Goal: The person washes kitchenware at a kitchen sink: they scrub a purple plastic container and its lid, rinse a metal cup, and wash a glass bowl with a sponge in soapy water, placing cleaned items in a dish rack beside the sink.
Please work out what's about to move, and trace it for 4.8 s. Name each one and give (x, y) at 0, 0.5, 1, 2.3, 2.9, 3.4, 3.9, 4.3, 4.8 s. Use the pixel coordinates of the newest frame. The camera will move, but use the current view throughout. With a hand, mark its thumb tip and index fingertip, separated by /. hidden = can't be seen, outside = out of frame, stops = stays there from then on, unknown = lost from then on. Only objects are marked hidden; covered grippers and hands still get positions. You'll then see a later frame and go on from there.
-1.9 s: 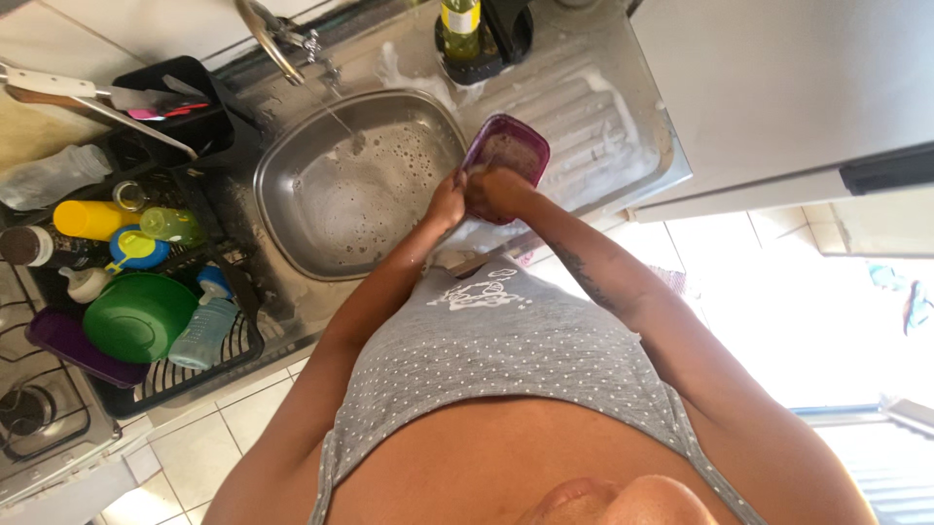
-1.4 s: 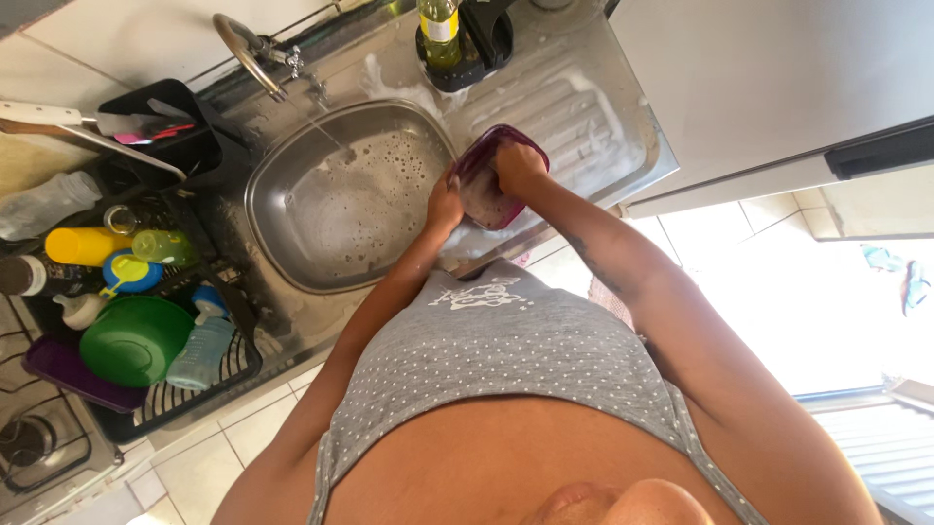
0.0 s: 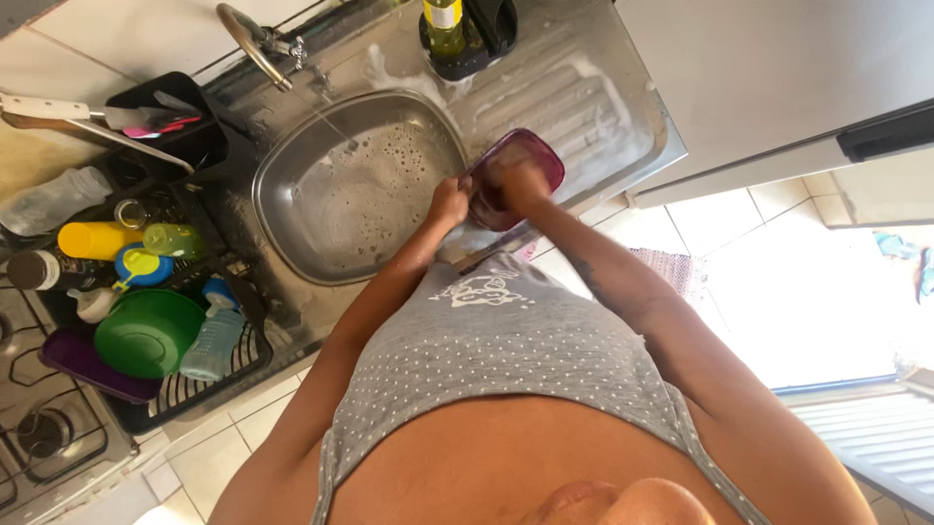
purple plastic container: (514, 178) (379, 175) (349, 182) (378, 144) (363, 174) (356, 175) (338, 195) (352, 163) (342, 146)
yellow and green sponge: hidden (391, 114) (313, 160) stops
chrome faucet knob: (295, 51) (295, 51) (307, 47) (225, 61) stops
left hand: (469, 174)/(468, 184) (338, 182)/(346, 176) (296, 196)/(313, 193) (325, 140)/(338, 141) (351, 127)/(353, 139) (325, 128)/(320, 129) (333, 162)/(341, 129) (318, 143)/(294, 124) (313, 160)/(291, 141)
right hand: (493, 190)/(490, 179) (487, 115)/(485, 101) (307, 44)/(290, 55) (291, 105)/(290, 115) (344, 205)/(360, 188) (379, 117)/(356, 125) (339, 120)/(320, 132) (364, 91)/(351, 107) (369, 94)/(346, 95)

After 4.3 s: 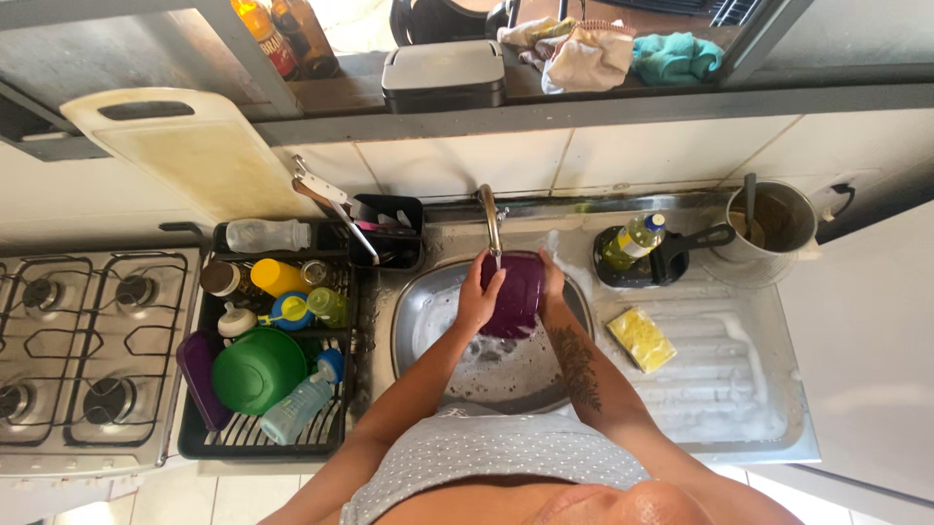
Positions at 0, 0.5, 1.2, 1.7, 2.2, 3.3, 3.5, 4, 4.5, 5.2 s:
purple plastic container: (511, 295) (509, 279) (489, 281) (503, 283) (511, 275) (480, 275) (477, 273) (459, 258) (493, 260) (506, 244)
left hand: (503, 272)/(491, 251) (491, 282)/(480, 261) (495, 249)/(494, 236) (498, 242)/(493, 265) (500, 242)/(496, 250) (456, 256)/(448, 247) (465, 263)/(446, 246) (475, 280)/(451, 246) (449, 252)/(470, 243) (477, 238)/(480, 210)
right hand: (543, 250)/(526, 256) (544, 253)/(525, 246) (527, 247)/(509, 256) (527, 250)/(523, 268) (492, 268)/(501, 258) (486, 236)/(479, 238) (496, 230)/(489, 233) (497, 234)/(491, 240) (479, 237)/(472, 241) (484, 239)/(481, 237)

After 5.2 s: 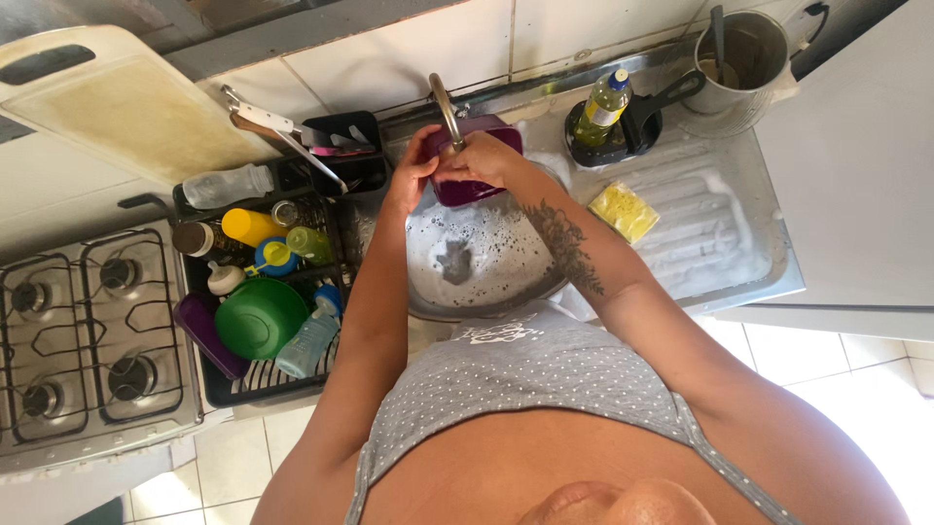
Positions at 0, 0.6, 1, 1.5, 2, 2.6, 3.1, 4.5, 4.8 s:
purple plastic container: (473, 163) (438, 178) (427, 175) (437, 175) (458, 177) (509, 189) (480, 180) (266, 250) (261, 251)
left hand: (440, 162)/(437, 129) (442, 201)/(413, 168) (439, 207)/(403, 176) (442, 212)/(407, 180) (425, 205)/(424, 182) (470, 152)/(489, 167) (461, 180)/(442, 156) (238, 261)/(199, 243) (239, 261)/(206, 241)
right hand: (448, 162)/(444, 161) (473, 150)/(470, 147) (455, 156)/(452, 158) (451, 172)/(450, 168) (462, 172)/(465, 176) (534, 192)/(534, 180) (524, 178)/(510, 174) (439, 159)/(441, 168) (461, 157)/(447, 163)

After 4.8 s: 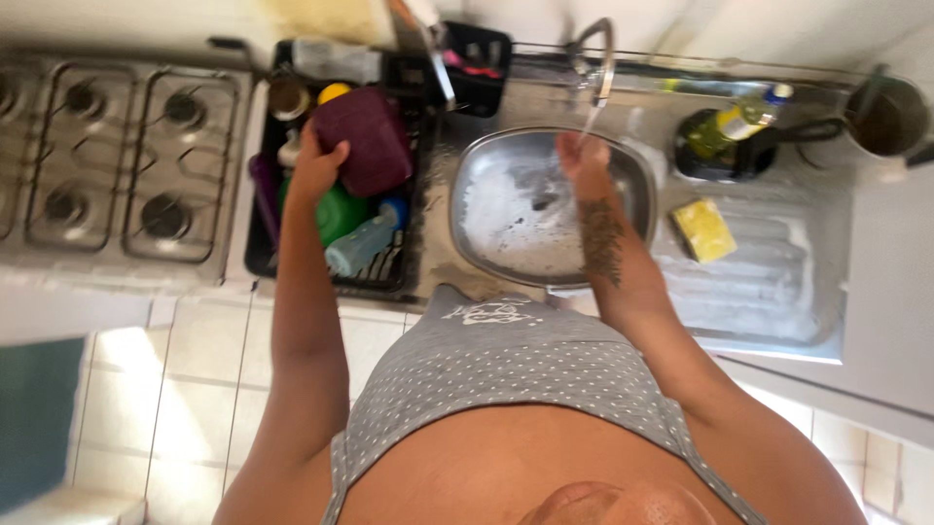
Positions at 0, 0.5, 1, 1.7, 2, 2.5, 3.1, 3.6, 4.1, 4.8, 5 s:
metal cup: (880, 120) (880, 120) (880, 120) (880, 120) (880, 120) (885, 134) outside (593, 212) (532, 191) (541, 198) (541, 198)
metal spoon: (870, 96) (870, 96) (870, 96) (870, 96) (870, 96) (870, 96) outside (706, 180) (520, 186) stops
yellow dish soap bottle: (737, 122) (737, 122) (737, 122) (737, 122) (737, 122) (737, 122) (737, 122) (737, 122) (737, 122) (772, 117) (771, 118)
chrome faucet knob: (582, 76) (591, 85) (603, 92) (602, 76) stops
left hand: (348, 143)/(321, 111) (405, 167)/(399, 148) (496, 144)/(485, 125) (502, 124)/(494, 124) (515, 133)/(496, 118) (537, 216)/(525, 192) (508, 232)/(499, 214) (460, 249)/(452, 232) (455, 250)/(451, 235) (633, 265)/(657, 241) (678, 247)/(725, 229)
right hand: (594, 122)/(578, 123) (619, 73)/(609, 72) (614, 76)/(598, 83) (624, 106)/(597, 125) (714, 201)/(703, 205) (878, 177)/(923, 167) outside (605, 254)/(618, 242) (537, 227)/(546, 214) (728, 124)/(789, 112) (742, 123)/(779, 114)

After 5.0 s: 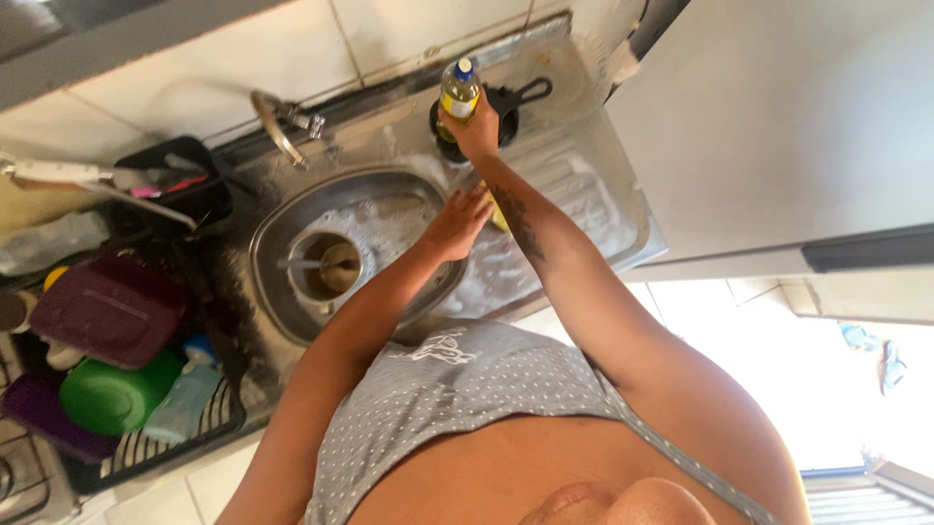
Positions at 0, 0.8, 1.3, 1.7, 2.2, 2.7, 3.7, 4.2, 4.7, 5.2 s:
yellow and green sponge: (498, 216) (442, 226) (410, 246) (394, 233) (314, 281) (268, 305) (333, 213) (320, 224) (368, 240) (392, 233)
metal spoon: (318, 264) (318, 264) (318, 264) (318, 264) (318, 264) (318, 264) (318, 264) (306, 272) (350, 257) (390, 255)
yellow dish soap bottle: (458, 96) (480, 161) (440, 207) (426, 177) (415, 131) (394, 143) stops
left hand: (471, 234)/(492, 200) (429, 216)/(452, 208) (390, 216)/(424, 214) (359, 211)/(409, 204) (281, 283)/(301, 271) (238, 317)/(258, 295) (312, 206)/(325, 204) (337, 277)/(337, 272) (342, 280)/(341, 280) (387, 284)/(390, 282)
right hand: (442, 110)/(465, 88) (477, 162)/(462, 153) (460, 185)/(448, 180) (453, 182)/(455, 153) (422, 129)/(438, 105) (436, 146)/(448, 132) (347, 163)/(321, 187) (324, 196)/(304, 205) (384, 205)/(360, 218) (411, 200)/(408, 215)

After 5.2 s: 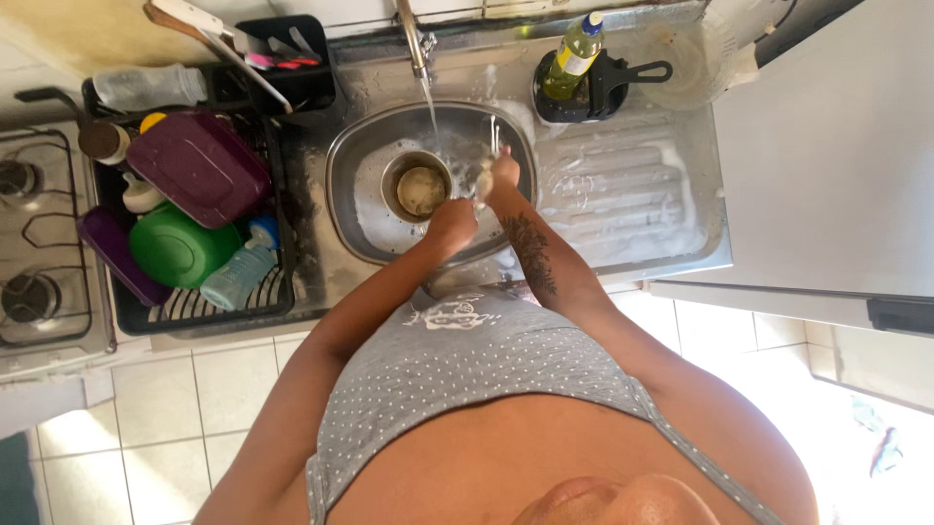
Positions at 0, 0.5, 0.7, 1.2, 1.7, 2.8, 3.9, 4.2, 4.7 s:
yellow and green sponge: (483, 174) (484, 180) (482, 173) (505, 163) (466, 159) (490, 172) (526, 132) (607, 141) (616, 176)
metal spoon: (474, 194) (459, 172) (452, 163) (434, 139) (450, 158) (446, 160) (493, 178) (544, 176) (570, 209)
left hand: (467, 221)/(469, 221) (471, 217)/(470, 216) (470, 214)/(468, 210) (414, 161)/(416, 160) (454, 183)/(454, 184) (430, 166)/(430, 166) (481, 199)/(478, 201) (521, 200)/(515, 205) (548, 227)/(548, 223)
right hand: (509, 146)/(495, 162) (521, 146)/(502, 161) (521, 148)/(506, 157) (515, 116)/(486, 152) (485, 124)/(461, 138) (506, 150)/(482, 151) (525, 121)/(531, 133) (626, 128)/(601, 124) (638, 167)/(605, 149)

